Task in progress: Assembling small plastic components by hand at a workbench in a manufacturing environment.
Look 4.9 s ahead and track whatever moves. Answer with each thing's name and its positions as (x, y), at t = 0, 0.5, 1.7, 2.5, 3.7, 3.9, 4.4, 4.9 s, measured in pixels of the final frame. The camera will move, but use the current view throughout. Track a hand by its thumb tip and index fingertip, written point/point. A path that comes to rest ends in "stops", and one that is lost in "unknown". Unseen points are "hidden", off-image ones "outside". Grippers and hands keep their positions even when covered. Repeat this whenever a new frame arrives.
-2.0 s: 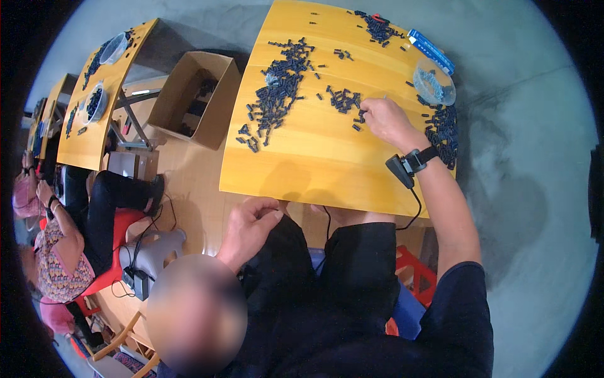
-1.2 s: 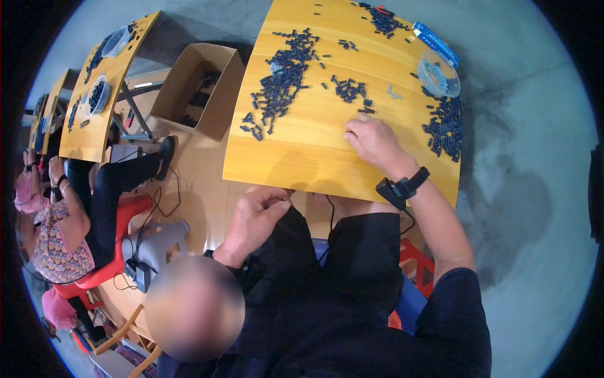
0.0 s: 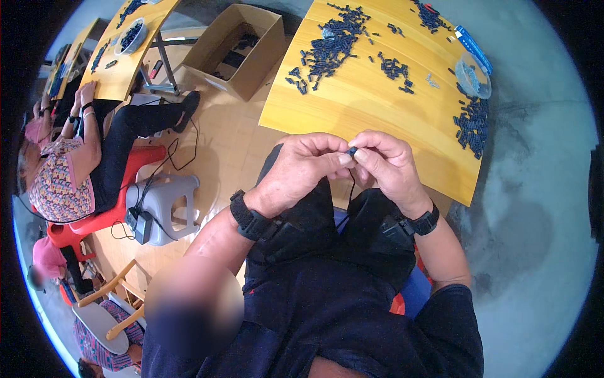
small black plastic housing: (352, 151) (341, 150) hidden hidden (341, 174) (343, 166) (337, 161) (343, 145)
left hand: (348, 157)/(354, 154) (343, 157)/(348, 149) (332, 172)/(336, 167) (330, 170)/(335, 168) (339, 178)/(345, 172) (339, 169)/(345, 164) (334, 164)/(342, 161) (339, 148)/(347, 146)
right hand: (360, 151)/(351, 147) (350, 151)/(341, 146) (426, 93)/(423, 90) (438, 98)/(435, 97) (434, 98)/(433, 104) (433, 89)/(433, 97) (436, 93)/(431, 95) (390, 120)/(383, 122)

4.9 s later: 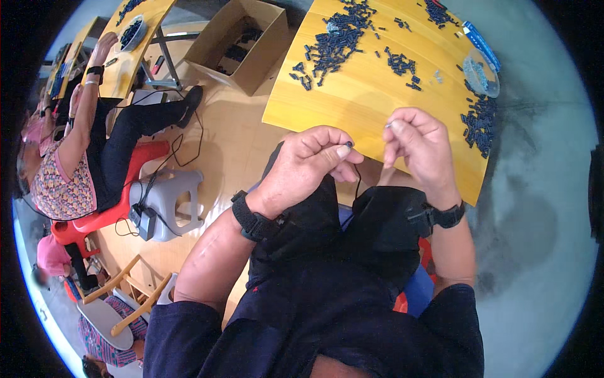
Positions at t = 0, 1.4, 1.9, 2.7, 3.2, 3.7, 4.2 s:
small black plastic housing: (349, 145) (356, 146) (357, 152) (354, 148) (357, 154) (357, 159) (356, 153)
tiny light blue insert: (387, 126) (366, 143) (364, 148) (367, 146) (361, 152) hidden hidden
left hand: (345, 148)/(354, 145) (351, 149)/(360, 147) (352, 155)/(362, 154) (349, 152)/(360, 146) (353, 157)/(360, 156) (354, 162)/(359, 162) (353, 157)/(360, 159)
right hand: (399, 120)/(391, 122) (376, 142)/(367, 144) (372, 147)/(362, 147) (375, 146)/(368, 146) (369, 152)/(365, 153) (368, 160)/(369, 160) (367, 160)/(365, 154)

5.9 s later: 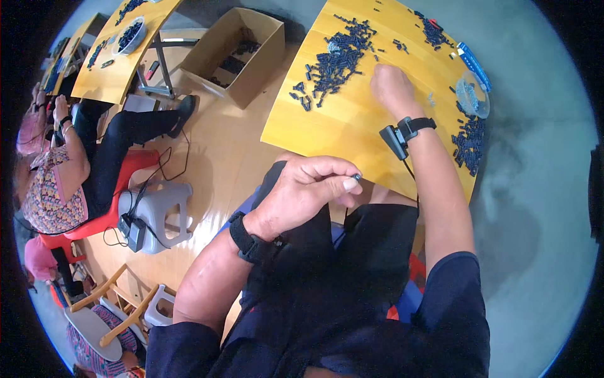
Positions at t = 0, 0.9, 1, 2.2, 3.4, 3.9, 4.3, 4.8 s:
small black plastic housing: (357, 177) (361, 174) (360, 174) (361, 177) hidden (365, 188) (376, 196) (392, 221)
left hand: (352, 182)/(360, 177) (354, 180)/(362, 173) (355, 180)/(362, 174) (357, 183)/(364, 179) (363, 192)/(367, 192) (365, 194)/(371, 191) (375, 204)/(380, 200) (386, 231)/(397, 223)
right hand: (381, 78)/(382, 80) (389, 167)/(383, 162) (387, 169)/(382, 164) (375, 177)/(371, 171) (371, 184)/(370, 182) (379, 182)/(371, 186) (386, 183)/(367, 205) (405, 202)/(383, 236)

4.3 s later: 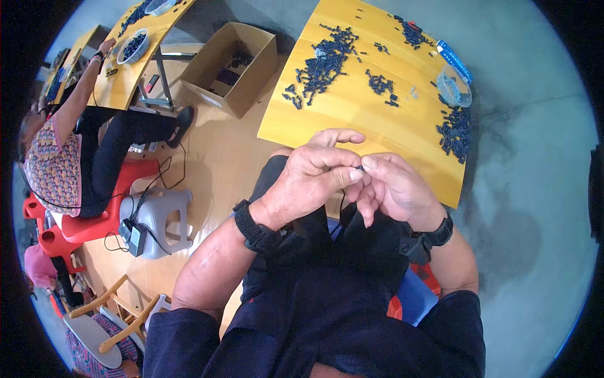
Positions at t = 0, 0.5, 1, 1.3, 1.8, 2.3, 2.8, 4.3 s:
small black plastic housing: (361, 168) (377, 187) (374, 191) (383, 194) (385, 202) hidden hidden hidden
left hand: (360, 174)/(365, 171) (372, 197)/(382, 188) (371, 198)/(376, 197) (381, 203)/(380, 210) (383, 208)/(389, 212) (381, 226)/(391, 225) (372, 216)/(378, 214) (316, 174)/(314, 167)
right hand: (368, 155)/(354, 179) (387, 168)/(371, 203) (380, 172)/(368, 209) (389, 172)/(373, 219) (387, 180)/(379, 233) (377, 200)/(382, 238) (369, 179)/(369, 222) (401, 97)/(401, 94)

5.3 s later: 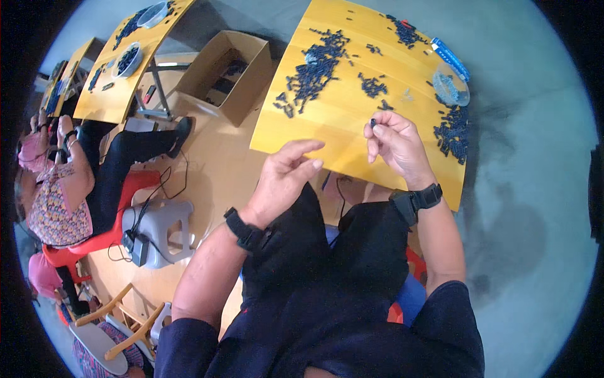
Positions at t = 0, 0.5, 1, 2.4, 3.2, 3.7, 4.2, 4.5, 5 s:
small black plastic housing: (373, 123) (339, 163) (330, 164) (320, 172) (332, 163) (347, 171) (349, 175) stops
tiny light blue insert: hidden hidden hidden hidden (382, 134) (362, 163) (354, 177) (352, 182) hidden
left hand: (318, 165)/(320, 150) (336, 173)/(341, 155) (325, 169)/(335, 163) (317, 176)/(325, 176) (327, 167)/(337, 166) (340, 174)/(349, 171) (344, 180)/(352, 178) (344, 180)/(350, 181) (345, 184)/(351, 186)
right hand: (380, 125)/(372, 121) (353, 164)/(336, 163) (342, 166)/(329, 172) (404, 103)/(405, 102) (392, 135)/(386, 135) (371, 165)/(362, 164) (364, 177)/(358, 177) (362, 183)/(356, 182) (360, 182)/(355, 185)

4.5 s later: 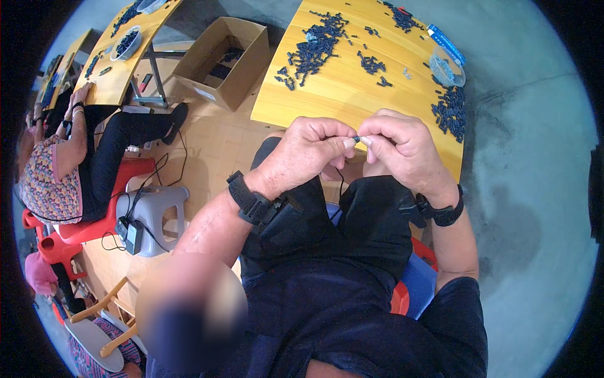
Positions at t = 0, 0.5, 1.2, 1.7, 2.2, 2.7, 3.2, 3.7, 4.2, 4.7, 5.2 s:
small black plastic housing: (356, 139) (355, 141) hidden hidden (347, 136) (347, 138) (348, 131) (347, 128) (345, 130) stops
small black plastic plug: hidden hidden hidden hidden hidden hidden (379, 91) (371, 101) (357, 122) (353, 124) (347, 127)
left hand: (351, 139)/(356, 143) (352, 144)/(357, 147) (352, 134)/(361, 141) (351, 141)/(359, 146) (345, 137)/(351, 139) (342, 143)/(348, 142) (343, 133)/(349, 135) (341, 130)/(348, 132) (341, 133)/(346, 134) stops
right hand: (370, 140)/(363, 138) (368, 138)/(362, 142) (364, 138)/(361, 129) (361, 141)/(358, 133) (372, 111)/(368, 112) (383, 87)/(383, 85) (382, 92)/(382, 89) (374, 101)/(371, 100) (365, 121)/(357, 116) (360, 126)/(353, 120) (355, 126)/(350, 126)

